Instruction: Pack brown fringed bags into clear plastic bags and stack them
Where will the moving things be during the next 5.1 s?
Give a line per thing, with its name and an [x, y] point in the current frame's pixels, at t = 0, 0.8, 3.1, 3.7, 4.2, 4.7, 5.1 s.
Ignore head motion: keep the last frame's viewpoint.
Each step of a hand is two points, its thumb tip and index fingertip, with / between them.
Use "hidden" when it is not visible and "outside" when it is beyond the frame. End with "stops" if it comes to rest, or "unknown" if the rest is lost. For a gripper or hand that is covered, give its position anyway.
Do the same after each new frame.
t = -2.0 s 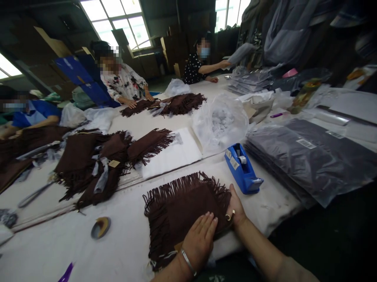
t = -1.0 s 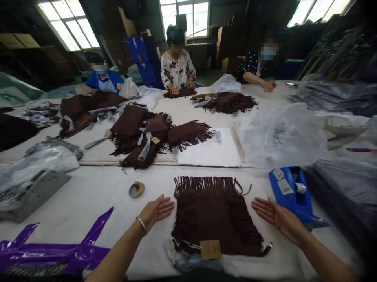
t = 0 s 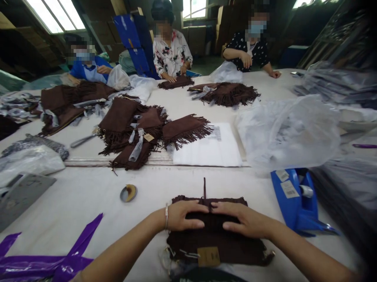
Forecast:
brown fringed bag: [215, 233] [216, 234] [253, 215] stops
clear plastic bag: [207, 145] [207, 145] [208, 148] [211, 148] [220, 158] [217, 155] [210, 169]
left hand: [203, 225]/[211, 212] [186, 216]/[191, 205] [195, 164]/[198, 161] [197, 153]/[191, 157] [214, 165]/[209, 167] [213, 169]/[212, 163] [168, 180]/[167, 164]
right hand: [227, 229]/[213, 214] [202, 179]/[201, 195] unknown

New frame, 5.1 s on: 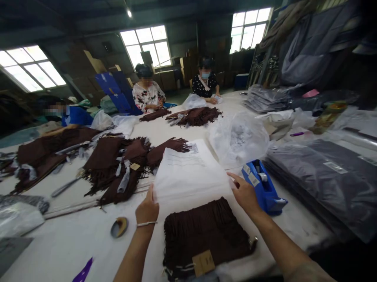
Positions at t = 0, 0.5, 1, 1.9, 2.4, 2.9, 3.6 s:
brown fringed bag: [203, 237] [203, 237] [203, 237] [210, 248] [210, 254] [210, 260] [182, 182]
clear plastic bag: [190, 179] [198, 176] [195, 186] [205, 233] [207, 241] [208, 251] [185, 180]
left hand: [155, 197]/[153, 184] [178, 187]/[182, 187] [168, 209]/[174, 212] [160, 263]/[169, 256] outside outside [134, 184]/[139, 191]
right hand: [230, 180]/[228, 172] [226, 188]/[221, 191] [226, 199]/[223, 202] [259, 258]/[249, 248] [262, 270]/[253, 266] unknown

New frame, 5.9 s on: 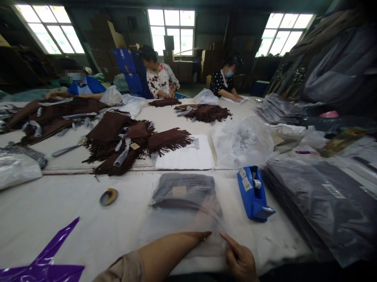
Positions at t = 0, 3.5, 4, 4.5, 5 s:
clear plastic bag: [184, 213] [200, 176] [183, 209] [187, 208] [189, 209]
small clear plastic packet: hidden hidden [212, 267] [192, 218] [184, 198]
right hand: [227, 248]/[221, 234] [253, 134]/[251, 137] [204, 241]/[195, 250] unknown

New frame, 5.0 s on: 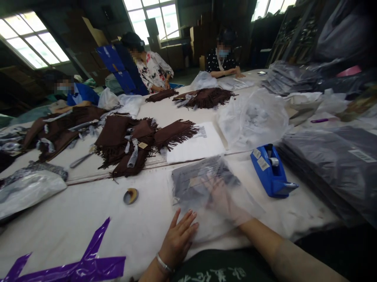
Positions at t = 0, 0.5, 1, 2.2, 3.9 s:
brown fringed bag: [201, 179] [201, 179] [201, 179] [210, 204] [207, 204]
clear plastic bag: [207, 196] [207, 199] [206, 199] [211, 206] [211, 206]
left hand: [186, 236]/[198, 225] [175, 232]/[195, 219] [164, 237]/[184, 219] [187, 201]/[185, 193] [200, 199]/[197, 202]
right hand: [205, 203]/[203, 181] [247, 245]/[234, 234] [258, 208]/[242, 202] [247, 213]/[247, 217] [299, 193]/[311, 182]

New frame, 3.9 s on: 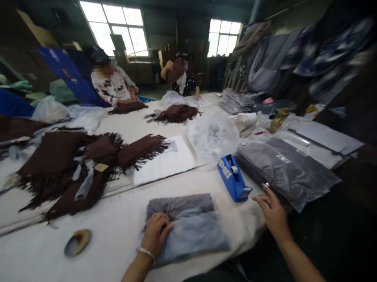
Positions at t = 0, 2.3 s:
brown fringed bag: [184, 226] [175, 222]
clear plastic bag: [186, 229] [176, 226]
right hand: [254, 197]/[260, 185] [163, 218]/[160, 203]

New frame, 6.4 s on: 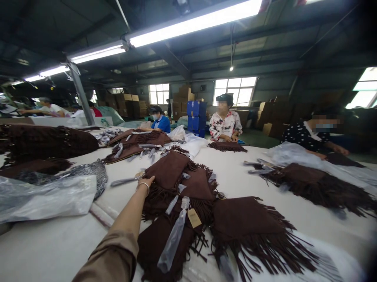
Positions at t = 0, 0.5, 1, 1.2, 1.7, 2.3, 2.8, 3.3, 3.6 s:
left hand: [154, 175]/[152, 177] [171, 167]/[172, 169] unknown

